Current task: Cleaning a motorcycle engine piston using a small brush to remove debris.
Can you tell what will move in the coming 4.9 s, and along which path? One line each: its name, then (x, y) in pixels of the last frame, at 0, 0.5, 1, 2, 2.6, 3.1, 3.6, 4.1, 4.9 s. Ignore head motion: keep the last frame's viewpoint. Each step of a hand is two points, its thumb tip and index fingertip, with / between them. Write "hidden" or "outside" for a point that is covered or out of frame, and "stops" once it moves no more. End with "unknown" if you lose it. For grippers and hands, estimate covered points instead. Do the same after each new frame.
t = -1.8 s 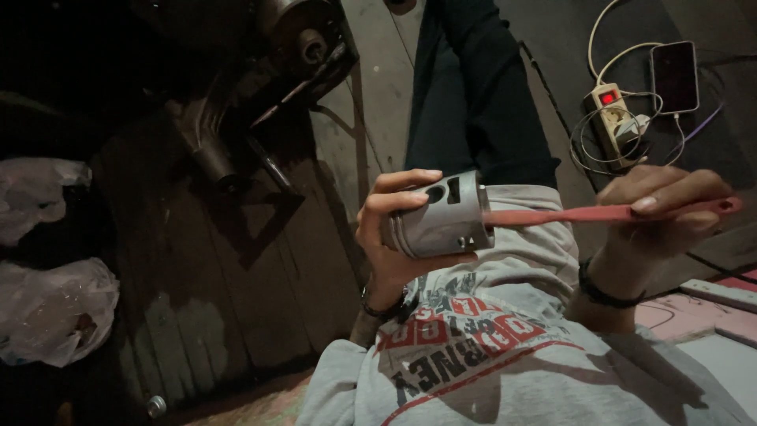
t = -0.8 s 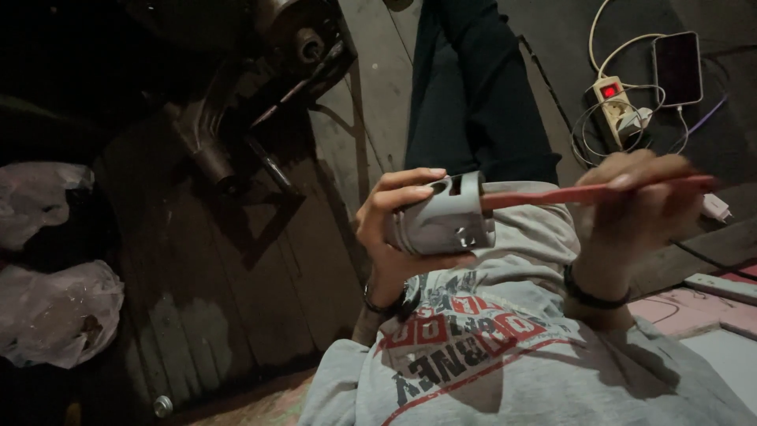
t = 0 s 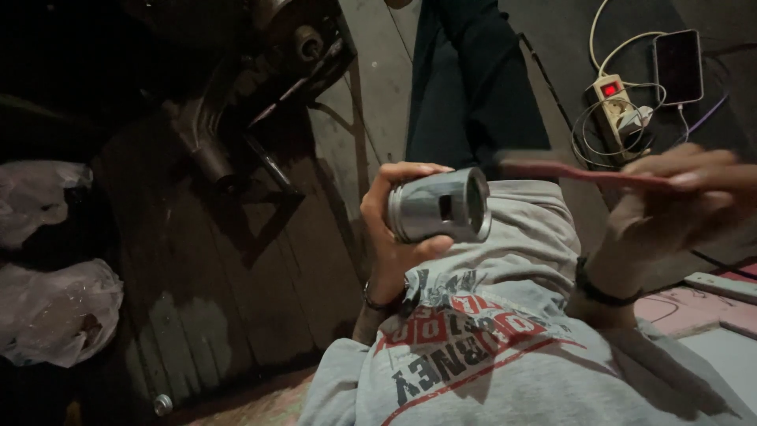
silver engine piston: (439, 206) (438, 209) (440, 209) (446, 205) (461, 213) (472, 210) (470, 213) (444, 217) (449, 227)
small red-handled brush: (621, 179) (579, 201) (582, 208) (579, 217) (576, 216) (578, 210) (604, 202) (626, 202) (600, 237)
left hand: (454, 242)/(427, 171) (453, 240)/(431, 174) (429, 229)/(438, 172) (473, 244)/(432, 179) (488, 259)/(450, 195) (495, 252)/(465, 199) (494, 253)/(464, 200) (470, 267)/(428, 203) (473, 270)/(434, 222)
right hand: (695, 183)/(698, 174) (636, 214)/(608, 195) (654, 232)/(636, 201) (641, 242)/(614, 214) (661, 213)/(602, 211) (665, 197)/(599, 205) (694, 185)/(628, 194) (729, 215)/(669, 205) (701, 235)/(632, 239)

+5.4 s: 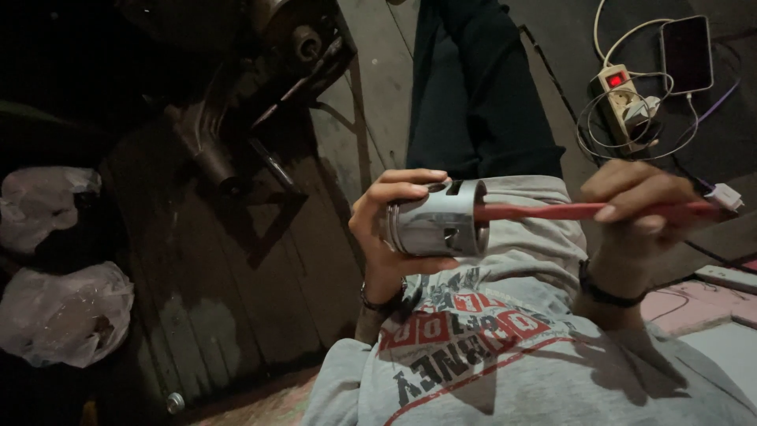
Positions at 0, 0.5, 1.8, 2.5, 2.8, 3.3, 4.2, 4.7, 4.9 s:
silver engine piston: (436, 219) (443, 218) (441, 227) (445, 231) (439, 225) (450, 228) (442, 223) stops
small red-handled brush: (585, 211) (596, 211) (572, 224) (561, 241) (601, 225) (570, 227) (583, 215) (607, 221) (622, 215)
left hand: (460, 264)/(425, 192) (476, 261)/(434, 199) (465, 263)/(431, 196) (467, 271)/(433, 201) (466, 266)/(429, 202) (479, 270)/(442, 210) (468, 268)/(419, 193) (465, 265)/(415, 194) (470, 266)/(424, 194)
right hand: (651, 231)/(606, 219) (673, 231)/(615, 212) (651, 243)/(598, 230) (605, 273)/(560, 249) (664, 256)/(606, 237) (642, 257)/(583, 231) (657, 250)/(591, 224) (697, 246)/(621, 224) (724, 241)/(650, 218)

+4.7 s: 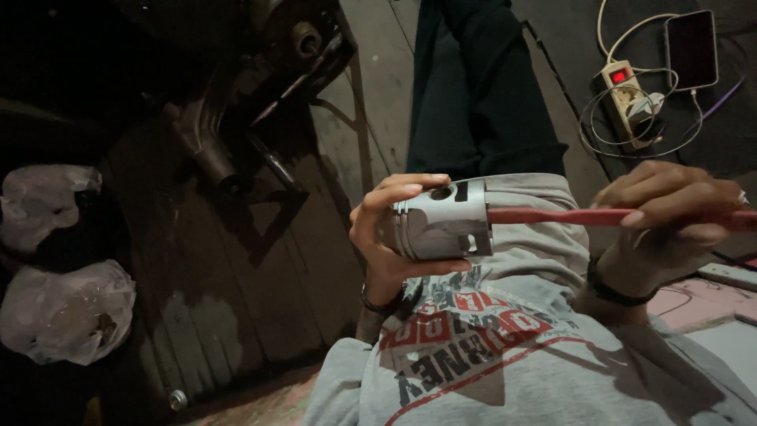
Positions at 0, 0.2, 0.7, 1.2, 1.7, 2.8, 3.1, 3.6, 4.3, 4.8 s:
silver engine piston: (440, 220) (441, 219) (446, 221) (456, 186) (484, 80) (420, 81) (447, 88) (473, 62) (475, 72) (458, 65)
small red-handled brush: (615, 218) (631, 212) (631, 181) (647, 91) (682, 65) (498, 66) (496, 87) (504, 115) (513, 139) (523, 101)
left hand: (469, 262)/(419, 190) (474, 263)/(428, 189) (473, 267)/(434, 198) (469, 227)/(444, 159) (486, 92)/(473, 63) (392, 79)/(417, 77) (432, 92)/(430, 55) (468, 74)/(467, 43) (463, 96)/(472, 48) (430, 89)/(465, 38)
right hand: (709, 244)/(630, 220) (737, 239)/(660, 214) (720, 192)/(655, 184) (704, 51)/(659, 73) (677, 59)/(684, 63) (523, 77)/(517, 69) (519, 79)/(498, 94) (515, 109)/(509, 118) (523, 132)/(511, 137) (528, 108)/(511, 115)

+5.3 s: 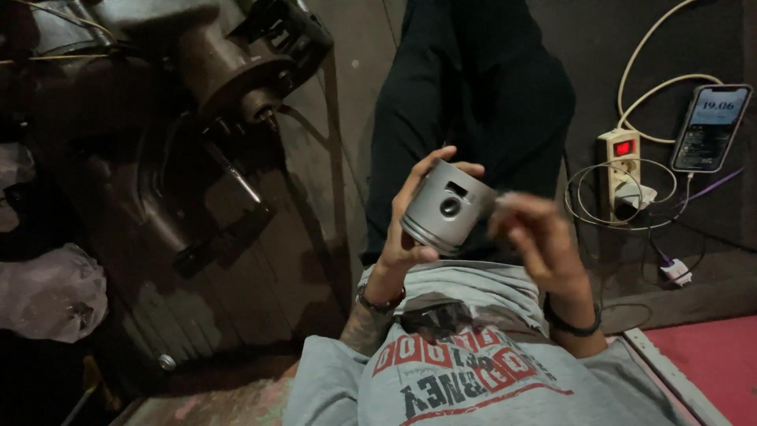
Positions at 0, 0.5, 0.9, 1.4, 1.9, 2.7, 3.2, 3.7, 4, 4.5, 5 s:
silver engine piston: (447, 208) (451, 205) (461, 202) (455, 208) (464, 218) (447, 213) (444, 211) (448, 203) (451, 207) (452, 201) (455, 194)
small red-handled brush: (513, 213) (507, 218) (520, 220) (511, 215) (518, 225) (505, 239) (518, 226) (506, 231) (510, 229) (495, 251) (490, 246)
left hand: (433, 268)/(452, 148) (482, 265)/(440, 149) (500, 239)/(439, 152) (497, 241)/(436, 160) (494, 261)/(445, 164) (392, 249)/(464, 169) (410, 245)/(473, 171) (405, 244)/(443, 178) (447, 277)/(444, 148) (462, 263)/(444, 142) (443, 247)/(448, 152)
right hand: (508, 235)/(501, 211) (509, 229)/(510, 217) (515, 221)/(511, 215) (515, 212)/(513, 208) (512, 231)/(514, 217) (504, 241)/(496, 237) (514, 228)/(508, 225) (497, 236)/(491, 234) (501, 235)/(493, 231) (492, 253)/(480, 254) (492, 246)/(479, 246)

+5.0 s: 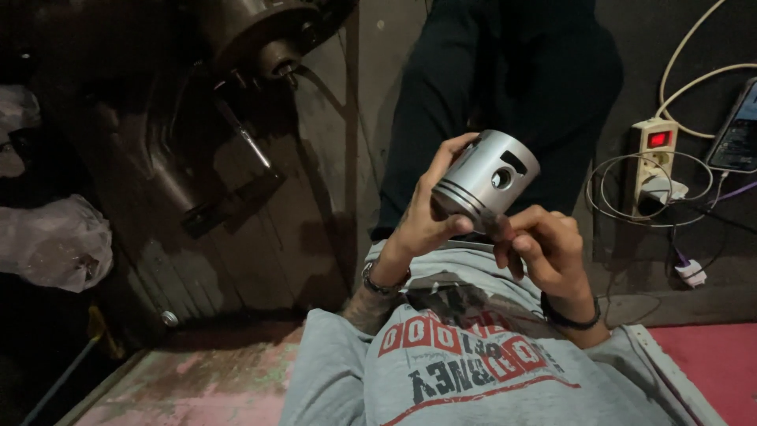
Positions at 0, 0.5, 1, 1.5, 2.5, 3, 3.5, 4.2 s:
silver engine piston: (486, 181) (468, 172) (476, 181) (479, 187) (468, 189) (479, 186) (484, 191) (474, 200)
small red-handled brush: (513, 239) (497, 241) (506, 243) (526, 230) (591, 196) (546, 186) (603, 199) (580, 187)
left hand: (469, 237)/(481, 135) (438, 214)/(465, 130) (470, 243)/(471, 125) (515, 232)/(477, 131) (480, 257)/(452, 140) (517, 247)/(438, 128) (485, 241)/(488, 146) (474, 240)/(477, 154)
right hand: (516, 240)/(501, 238) (497, 241)/(487, 246) (505, 243)/(498, 244) (522, 228)/(512, 227) (555, 218)/(561, 196) (505, 234)/(508, 160) (606, 232)/(602, 147) (559, 190)/(566, 178)

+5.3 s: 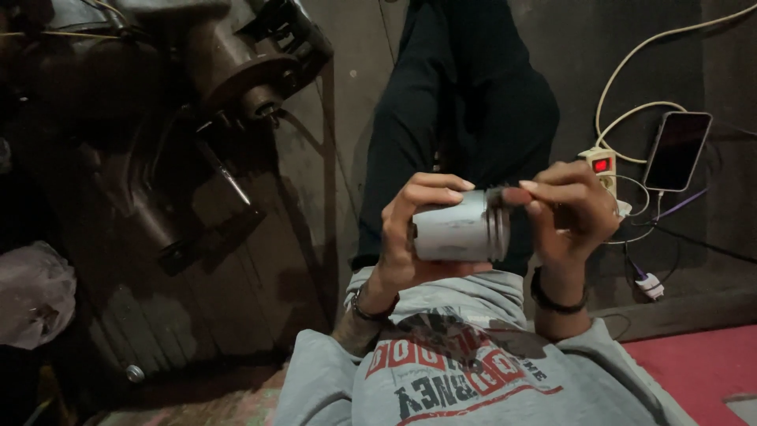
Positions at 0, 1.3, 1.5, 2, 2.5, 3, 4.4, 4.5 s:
silver engine piston: (459, 226) (502, 220) (508, 222) (493, 246) (484, 241) (467, 231) (462, 236) (463, 237)
small red-handled brush: (538, 198) (556, 215) (565, 225) (584, 296) (589, 230) (542, 244) (549, 224) (552, 220)
left hand: (490, 268)/(460, 197) (487, 247)/(494, 177) (488, 245)/(497, 179) (494, 291)/(497, 206) (493, 271)/(476, 203) (483, 262)/(465, 201) (481, 264)/(472, 213) (479, 265)/(470, 213)
right hand: (523, 200)/(525, 190) (546, 260)/(512, 167) (552, 261)/(515, 170) (512, 292)/(526, 243) (590, 266)/(608, 189) (539, 252)/(527, 241) (549, 234)/(538, 214) (556, 235)/(544, 210)

